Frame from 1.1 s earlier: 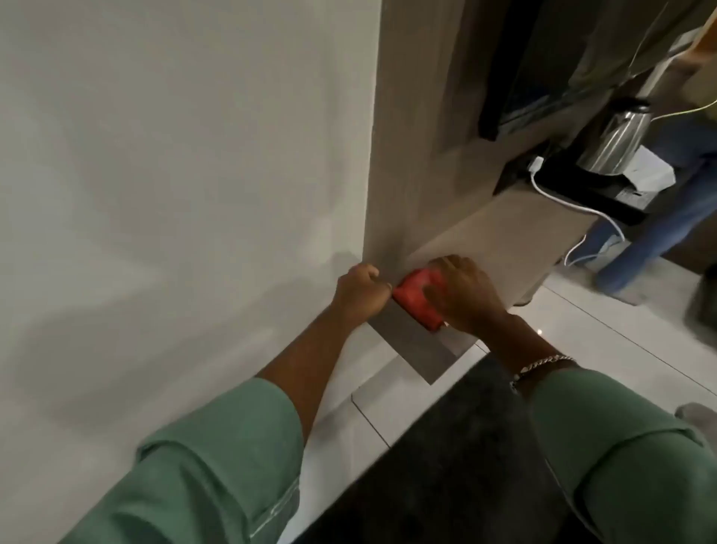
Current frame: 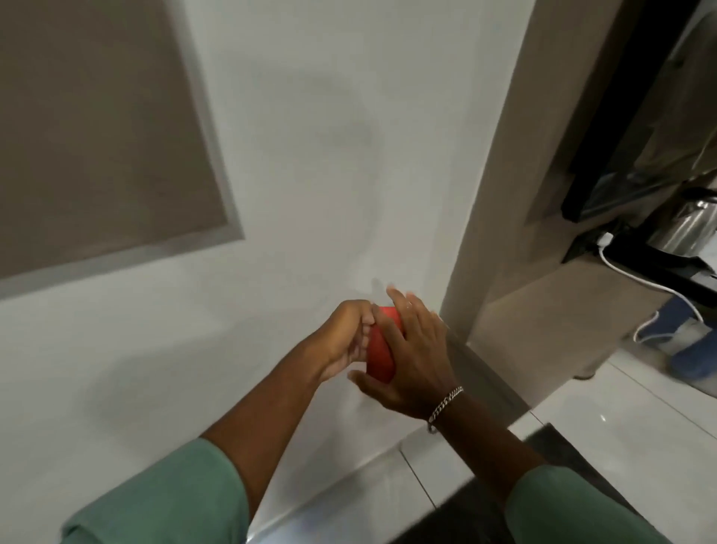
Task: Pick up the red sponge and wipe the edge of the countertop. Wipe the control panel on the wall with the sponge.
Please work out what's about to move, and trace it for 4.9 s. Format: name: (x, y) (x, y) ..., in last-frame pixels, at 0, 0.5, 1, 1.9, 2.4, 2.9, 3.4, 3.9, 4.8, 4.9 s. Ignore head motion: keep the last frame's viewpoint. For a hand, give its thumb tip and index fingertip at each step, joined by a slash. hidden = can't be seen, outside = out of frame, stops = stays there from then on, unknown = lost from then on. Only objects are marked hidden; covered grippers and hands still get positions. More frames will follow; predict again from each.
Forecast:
red sponge: (384, 342) outside outside outside outside outside outside outside outside outside
right hand: (350, 371)/(365, 305) outside outside outside outside outside outside outside outside outside

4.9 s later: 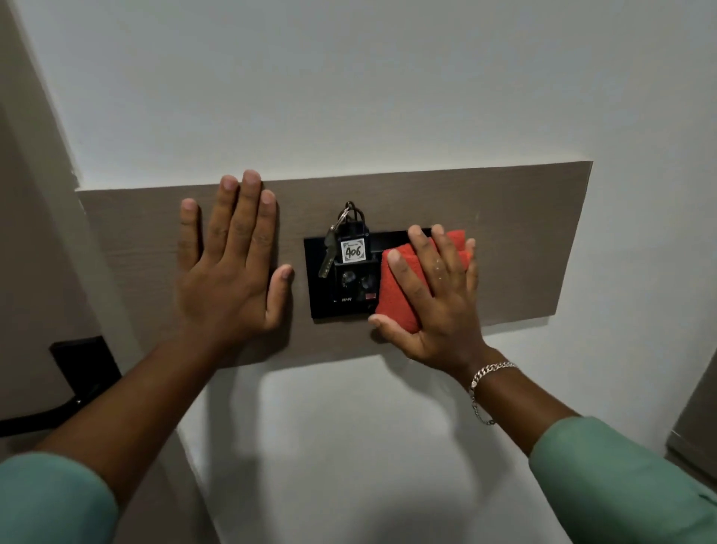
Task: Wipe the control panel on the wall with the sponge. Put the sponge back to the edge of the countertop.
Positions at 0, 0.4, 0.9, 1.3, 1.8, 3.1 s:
red sponge: (416, 280) (421, 272) (382, 279) (409, 274) (417, 260) outside
left hand: (284, 258)/(260, 189) (282, 257)/(256, 185) (284, 260)/(260, 187) (287, 264)/(257, 188) (298, 298)/(301, 273) outside
right hand: (374, 308)/(396, 249) (402, 279)/(431, 224) (353, 274)/(386, 224) (376, 274)/(398, 223) (401, 298)/(389, 251) outside

